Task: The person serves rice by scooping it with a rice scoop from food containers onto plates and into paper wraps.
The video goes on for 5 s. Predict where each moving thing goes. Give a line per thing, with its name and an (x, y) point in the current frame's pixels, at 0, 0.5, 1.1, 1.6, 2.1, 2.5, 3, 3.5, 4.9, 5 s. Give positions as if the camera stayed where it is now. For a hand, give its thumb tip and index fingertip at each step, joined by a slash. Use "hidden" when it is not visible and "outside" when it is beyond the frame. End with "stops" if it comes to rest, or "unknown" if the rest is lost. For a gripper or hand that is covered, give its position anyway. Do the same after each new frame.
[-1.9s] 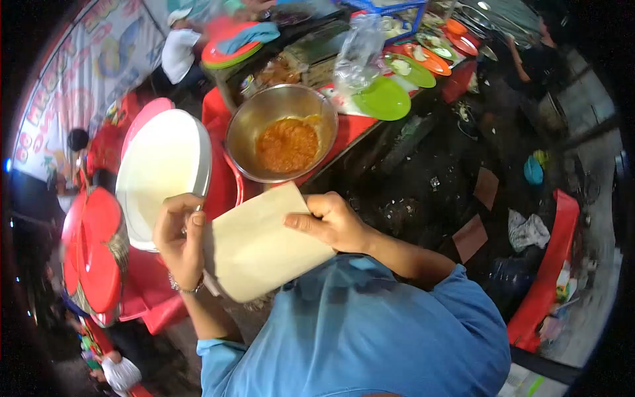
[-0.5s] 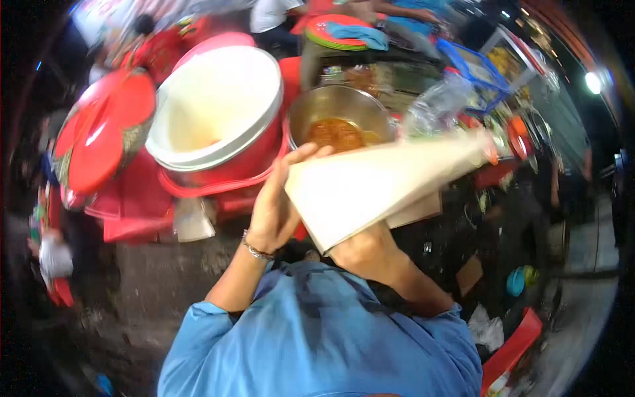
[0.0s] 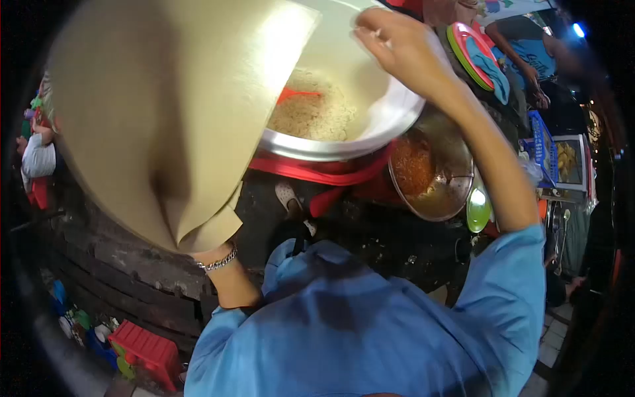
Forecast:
brown paper wrap: (174, 124) (185, 109) (184, 109) (207, 83) (247, 36) (238, 38) (204, 60) (188, 105) (225, 55) (182, 76)
orange rice scoop: (290, 94) (275, 115) (268, 124) (316, 129) (258, 10) (254, 56) (363, 8) (312, 131) (383, 26) (345, 71)
portion of white rice: hidden hidden hidden (316, 130) (255, 24) (255, 76) (193, 104) (191, 117) (213, 66) (187, 91)
left hand: (151, 181)/(160, 147) (198, 170)/(207, 141) (170, 150)/(179, 128) (164, 146)/(164, 108) (181, 137)/(182, 105) (173, 114)/(181, 79) (170, 139)/(179, 95) (181, 133)/(195, 100) (197, 85)/(183, 76) (194, 100)/(175, 90)
right hand: (364, 48)/(363, 39) (296, 96)/(296, 93) (289, 130)/(287, 128) (343, 116)/(346, 115) (349, 5)/outside (344, 42)/(312, 17) (397, 27)/(381, 18) (325, 119)/(322, 118) (433, 33)/(402, 14) (387, 58)/(372, 55)

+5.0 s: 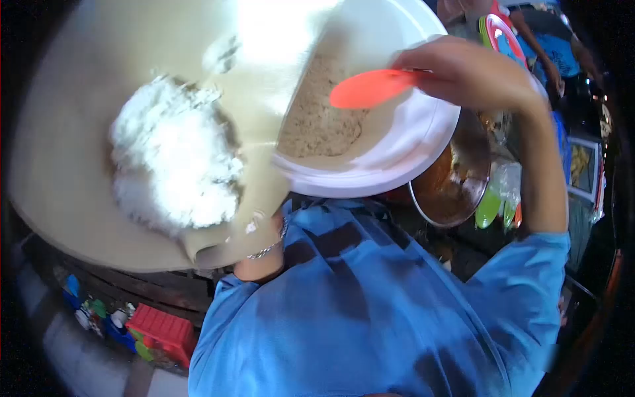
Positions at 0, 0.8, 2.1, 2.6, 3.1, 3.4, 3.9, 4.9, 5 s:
brown paper wrap: (164, 134) (191, 113) (195, 146) (190, 150) (201, 105) (274, 15) (243, 43) (523, 252) (525, 278)
orange rice scoop: (369, 89) (361, 148) (264, 95) (291, 149) (394, 107) (262, 17) (420, 160) hidden hidden
portion of white rice: (177, 154) (203, 132) (194, 157) (197, 151) (199, 154) (284, 112) (232, 121) (493, 264) (505, 283)
left hand: (189, 182)/(161, 142) (207, 171)/(160, 148) (240, 200)/(204, 159) (270, 188)/(195, 168) (209, 206)/(138, 188) (173, 175)/(206, 88) (165, 207)/(174, 118) (477, 265)/(484, 211) (485, 284)/(492, 223)
right hand: (423, 82)/(404, 73) (402, 135)/(399, 129) (283, 101)/(283, 99) (307, 148)/(309, 143) (465, 124)/(450, 126) (455, 139)/(428, 21) (486, 170)/(471, 133) (493, 295)/(519, 258) (516, 314)/(539, 277)

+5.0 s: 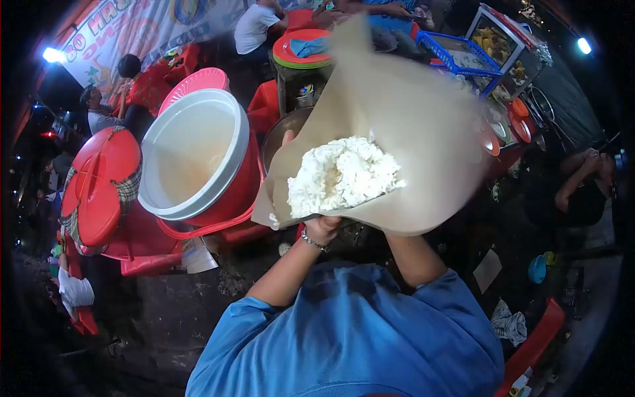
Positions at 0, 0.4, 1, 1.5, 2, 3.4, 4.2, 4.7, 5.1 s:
brown paper wrap: (377, 149) (317, 183) (321, 193) (344, 206) (322, 235) (201, 350) (194, 319) (259, 288) (304, 249)
portion of white rice: (340, 176) (324, 145) (348, 192) (366, 229) hidden hidden hidden hidden hidden
left hand: (316, 195)/(303, 152) (340, 221)/(304, 143) (350, 247)/(313, 159) (323, 279)/(328, 198) (317, 241)/(317, 226) (164, 349)/(171, 339) (168, 323)/(174, 305) (249, 288)/(255, 283) (277, 252)/(269, 234)
right hand: (366, 183)/(358, 126) (374, 236)/(367, 195) (351, 250)/(385, 155) (354, 280)/(353, 189) (334, 244)/(331, 220) (131, 242)/(132, 240) (170, 302)/(173, 301) (249, 313)/(247, 304) (324, 247)/(323, 234)

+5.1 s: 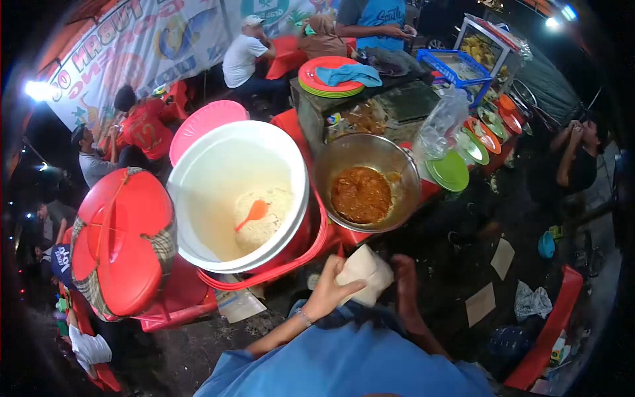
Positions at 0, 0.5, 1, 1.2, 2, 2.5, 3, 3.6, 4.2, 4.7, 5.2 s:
brown paper wrap: (365, 275) (444, 189) (428, 145) (423, 141) (434, 136) (424, 133) (424, 133) hidden hidden hidden hidden
green plastic plate: (449, 170) (449, 170) (449, 170) (449, 170) (449, 170) (453, 171) (433, 179) (486, 165) (213, 354) (154, 392) (103, 329)
red lid with plaid cloth: (121, 241) (121, 241) (121, 241) (121, 241) (121, 241) (121, 241) (121, 241) (121, 241) (119, 248) (126, 242) (208, 195)
left hand: (361, 283)/(347, 268) (448, 167)/(440, 152) (434, 154)/(435, 149) (428, 151)/(426, 149) (426, 116)/(423, 111) (433, 129)/(437, 116) (417, 229)/(432, 206) (310, 306)/(310, 293) (209, 381)/(204, 364) outside (109, 365)/(103, 351)
right hand: (401, 268)/(393, 257) (459, 183)/(460, 175) (433, 135)/(431, 124) (423, 132)/(424, 127) (471, 122)/(472, 125) (463, 182)/(465, 182) (445, 187)/(451, 181) (501, 185)/(509, 184) (113, 242)/(105, 211) (103, 244)/(101, 226) (193, 170)/(186, 145)

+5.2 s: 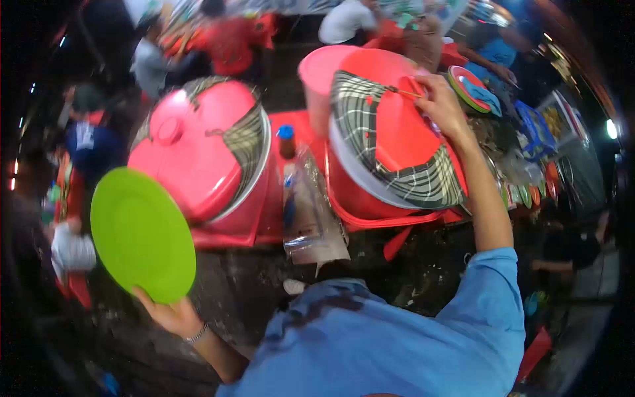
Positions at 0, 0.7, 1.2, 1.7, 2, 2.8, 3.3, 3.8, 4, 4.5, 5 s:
green plastic plate: (142, 235) (89, 187) (116, 137) (160, 132) (155, 137) (151, 135) (151, 126) (159, 134) (170, 142) (177, 149) (176, 139)
pink lid with knob and plaid cloth: (196, 147) (195, 150) (313, 82) (375, 102) stops
purple rice scoop: hidden hidden (226, 205) (226, 205) (237, 214) (233, 189) (218, 204) (179, 115) (158, 127) (167, 133) (173, 133)
portion of white rice: hidden hidden hidden hidden hidden hidden hidden (174, 116) (149, 139) (159, 145) (155, 134)
left hand: (135, 294)/(135, 270) (80, 226)/(81, 204) (92, 167)/(94, 159) (124, 144)/(133, 130) (119, 146)/(128, 132) (119, 145)/(129, 130) (117, 144)/(127, 128) (121, 149)/(134, 137) (130, 147)/(144, 133) (139, 147)/(154, 136) (132, 146)/(148, 133)
right hand: (417, 101)/(417, 77) (167, 140)/(169, 124) (317, 22)/(344, 17) (222, 131)/(224, 126) (226, 201)/(226, 198) (239, 205)/(235, 196) (216, 206)/(218, 207) (181, 130)/(178, 116) (166, 155)/(161, 124) (183, 152)/(163, 127) (185, 143)/(169, 120)

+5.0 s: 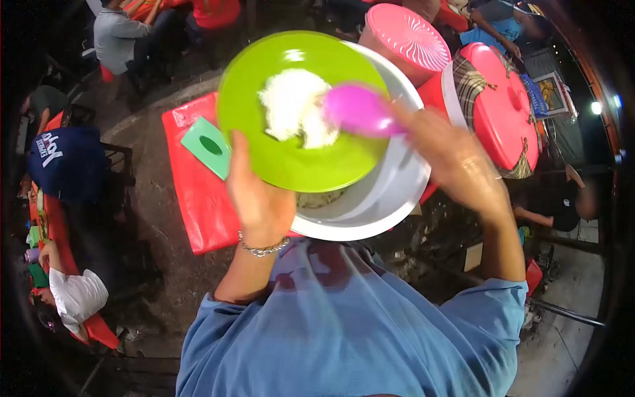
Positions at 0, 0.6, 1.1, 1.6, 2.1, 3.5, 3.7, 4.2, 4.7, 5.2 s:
green plastic plate: (304, 111) (246, 116) (228, 90) (286, 109) (296, 128) (230, 139) (230, 140) (206, 135) (249, 146) (422, 196)
purple rice scoop: (357, 109) (351, 149) (346, 174) (340, 48) (324, 131) (298, 176) (301, 171) (325, 138) (273, 156) hidden
portion of white rice: (298, 105) (236, 98) (227, 88) (288, 101) (297, 119) (220, 122) (220, 124) (213, 125) (246, 137) (420, 198)
left hand: (235, 131)/(260, 103) (188, 144)/(203, 108) (182, 143)/(199, 107) (217, 157)/(239, 115) (227, 156)/(252, 121) (182, 176)/(182, 142) (182, 178)/(181, 143) (164, 194)/(176, 143) (194, 194)/(212, 150) (344, 285)/(332, 215)
right hand: (421, 139)/(394, 96) (297, 201)/(301, 200) (380, 175)/(369, 180) (381, 118)/(369, 59) (384, 176)/(348, 136) (306, 174)/(307, 175) (292, 199)/(296, 196) (374, 169)/(357, 161) (343, 197)/(312, 152) (478, 198)/(450, 176)

